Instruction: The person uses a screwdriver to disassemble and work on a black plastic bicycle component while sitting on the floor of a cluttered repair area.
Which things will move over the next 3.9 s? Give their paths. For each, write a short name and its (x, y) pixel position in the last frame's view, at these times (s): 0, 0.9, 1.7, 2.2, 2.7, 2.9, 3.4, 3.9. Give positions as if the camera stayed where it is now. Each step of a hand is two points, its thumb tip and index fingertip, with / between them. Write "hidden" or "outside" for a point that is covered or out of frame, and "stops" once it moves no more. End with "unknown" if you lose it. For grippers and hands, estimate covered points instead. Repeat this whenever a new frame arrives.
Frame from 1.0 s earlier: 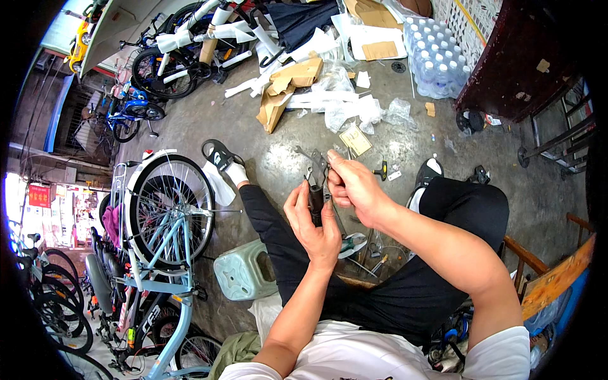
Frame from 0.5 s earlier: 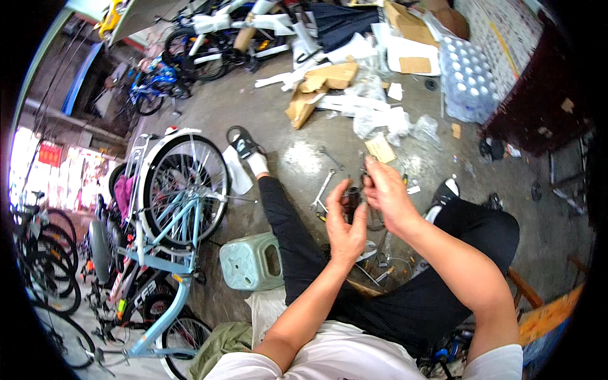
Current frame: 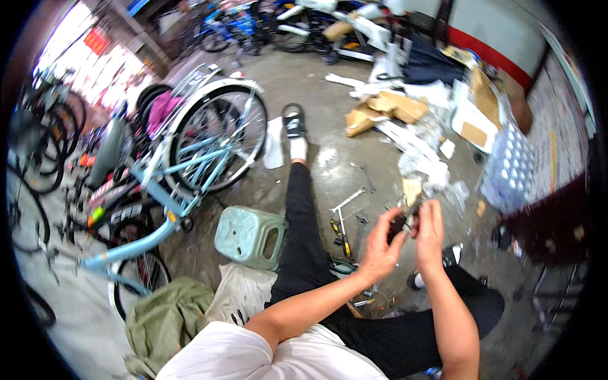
black bicycle kickstand: (398, 226) (400, 227) (403, 226) (409, 229) (401, 224) (406, 226) (413, 229) (423, 228)
left hand: (404, 235)/(398, 209) (405, 236)/(400, 214) (404, 236)/(400, 208) (410, 239)/(407, 210) (404, 231)/(398, 207) (408, 235)/(403, 209) (416, 237)/(410, 206) (423, 237)/(422, 209)
right hand: (425, 205)/(418, 211) (428, 199)/(418, 208) (424, 202)/(418, 218) (425, 203)/(428, 211) (414, 202)/(421, 208) (418, 202)/(426, 206) (431, 201)/(432, 206) (439, 203)/(442, 202)

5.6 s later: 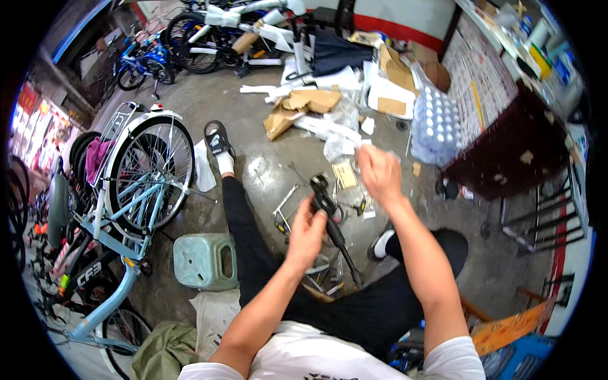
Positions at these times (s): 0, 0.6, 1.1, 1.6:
black bicycle kickstand: (329, 211) (297, 216) (310, 216) (292, 222)
left hand: (325, 212)/(323, 197) (291, 207)/(293, 199) (305, 202)/(307, 201) (289, 210)/(290, 209)
right hand: (358, 151)/(364, 161) (368, 141)/(374, 151) (379, 206)/(385, 210) (359, 210)/(372, 215)

